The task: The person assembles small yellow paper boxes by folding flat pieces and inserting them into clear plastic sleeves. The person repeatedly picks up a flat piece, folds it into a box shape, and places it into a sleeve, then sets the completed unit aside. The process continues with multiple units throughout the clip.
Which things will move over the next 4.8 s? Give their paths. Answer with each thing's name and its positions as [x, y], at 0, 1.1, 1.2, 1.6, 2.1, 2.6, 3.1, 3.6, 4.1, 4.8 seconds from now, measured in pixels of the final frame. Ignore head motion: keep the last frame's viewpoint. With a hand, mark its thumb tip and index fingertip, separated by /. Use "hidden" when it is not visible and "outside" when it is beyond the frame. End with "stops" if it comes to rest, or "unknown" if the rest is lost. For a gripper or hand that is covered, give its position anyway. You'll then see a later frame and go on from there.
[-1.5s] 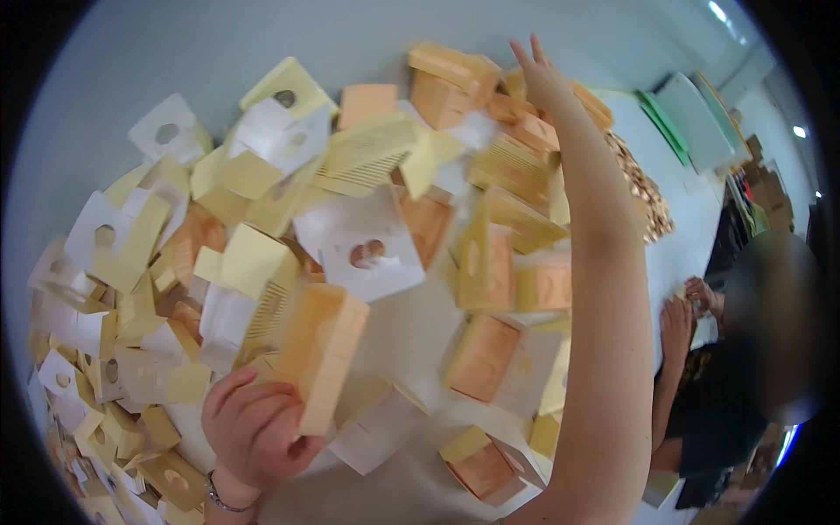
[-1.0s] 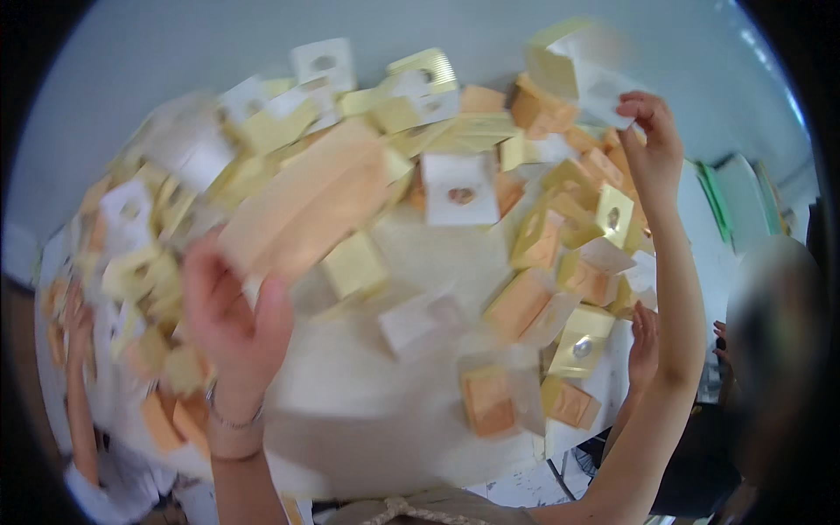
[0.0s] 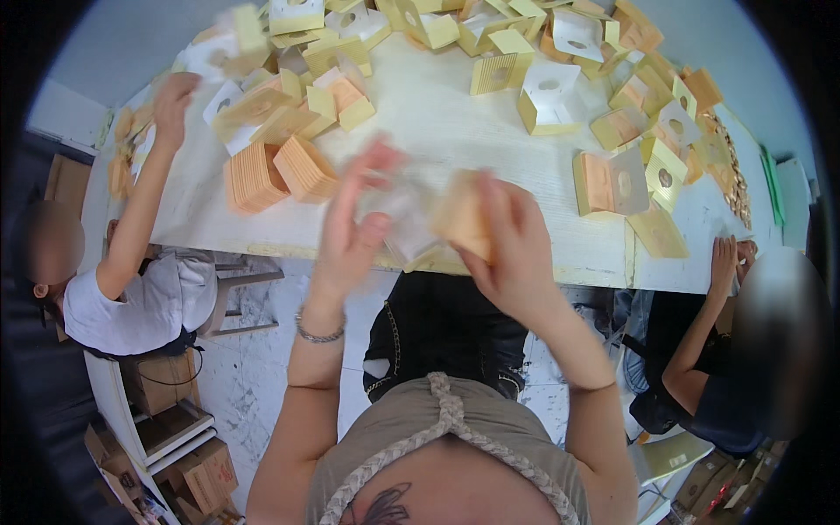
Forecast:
orange plastic insert tray: [463, 217] [459, 231] [463, 228] [451, 219] [457, 208] [468, 200] [471, 204] [473, 206] [479, 209] [480, 190]
yellow paper box with window lid: [407, 220] [458, 223] [463, 221] [452, 215] [456, 200] [466, 192] [468, 194] [470, 199] [481, 201] [474, 190]
left hand: [399, 207]/[386, 143] [452, 264]/[425, 209] [453, 261]/[425, 206] [448, 250]/[416, 204] [460, 245]/[418, 191] [459, 233]/[433, 185] [464, 238]/[433, 196] [456, 241]/[430, 201] [461, 241]/[441, 192] [445, 243]/[431, 189]
right hand: [451, 264]/[473, 180] [491, 260]/[475, 226] [496, 268]/[479, 233] [475, 260]/[461, 233] [495, 237]/[476, 212] [494, 228]/[478, 207] [472, 233]/[456, 212] [513, 225]/[504, 210] [490, 244]/[473, 220] [491, 211]/[479, 194]

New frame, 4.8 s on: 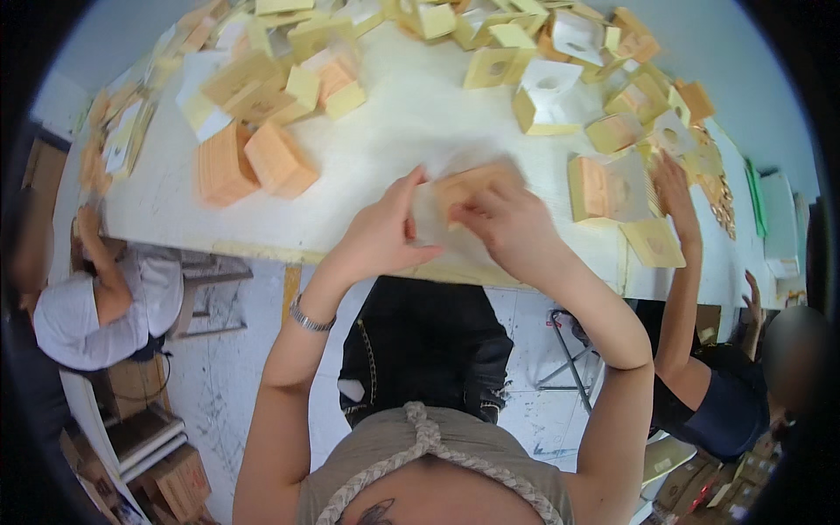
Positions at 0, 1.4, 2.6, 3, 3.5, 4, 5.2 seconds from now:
yellow paper box with window lid: [547, 97] [547, 97] [472, 157] [471, 179] [478, 188] [483, 189] [486, 194]
orange plastic insert tray: hidden [336, 187] [519, 157] [467, 194] [472, 203] [478, 200] [482, 204]
stack of orange insert trays: [280, 160] [298, 186] [287, 176] stops
left hand: [431, 247]/[417, 187] [365, 207]/[326, 129] [485, 209]/[423, 132] [454, 233]/[429, 145] [454, 237]/[448, 149] [450, 236]/[456, 155] [457, 238]/[454, 163]
right hand: [484, 213]/[472, 195] [327, 200]/[334, 194] [521, 189]/[510, 138] [486, 225]/[461, 202] [490, 227]/[467, 209] [519, 230]/[502, 209] [494, 249]/[484, 226]

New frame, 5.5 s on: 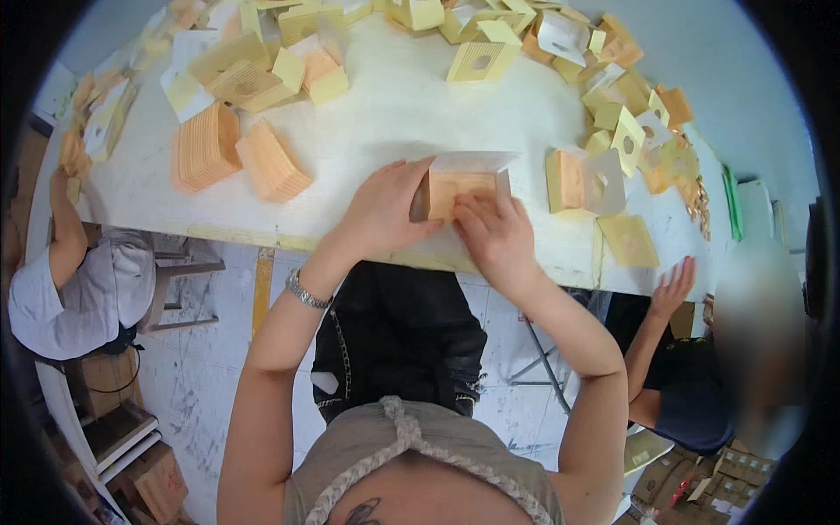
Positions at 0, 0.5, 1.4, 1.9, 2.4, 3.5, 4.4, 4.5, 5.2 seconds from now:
stack of orange insert trays: [273, 163] [273, 163] [273, 163] [273, 163] [273, 163] [291, 146] [260, 142] stops
yellow paper box with window lid: hidden hidden [383, 214] [414, 199] [426, 180] [435, 161] [435, 161] [435, 161] [444, 174]
yellow paper box with window lid: [482, 55] [482, 55] [458, 60] hidden hidden hidden hidden hidden hidden
yellow paper box with window lid: [248, 76] [248, 76] [248, 76] [283, 68] [616, 47] hidden hidden hidden hidden
orange plastic insert tray: hidden hidden hidden hidden hidden hidden [483, 188] [483, 188] [438, 187]
left hand: [435, 224]/[429, 158] [329, 168]/[313, 115] [341, 229]/[354, 214] [396, 262]/[369, 197] [398, 187]/[391, 154] [301, 142]/[275, 96] [413, 211]/[402, 145] [412, 206]/[396, 131] [429, 224]/[415, 150]
right hand: [467, 227]/[462, 211] [513, 87]/[507, 55] [453, 76]/[458, 66] [275, 74]/[266, 30] [603, 39]/[618, 35] [325, 65]/[322, 66] [482, 204]/[504, 169] [485, 202]/[505, 164] [463, 212]/[436, 196]

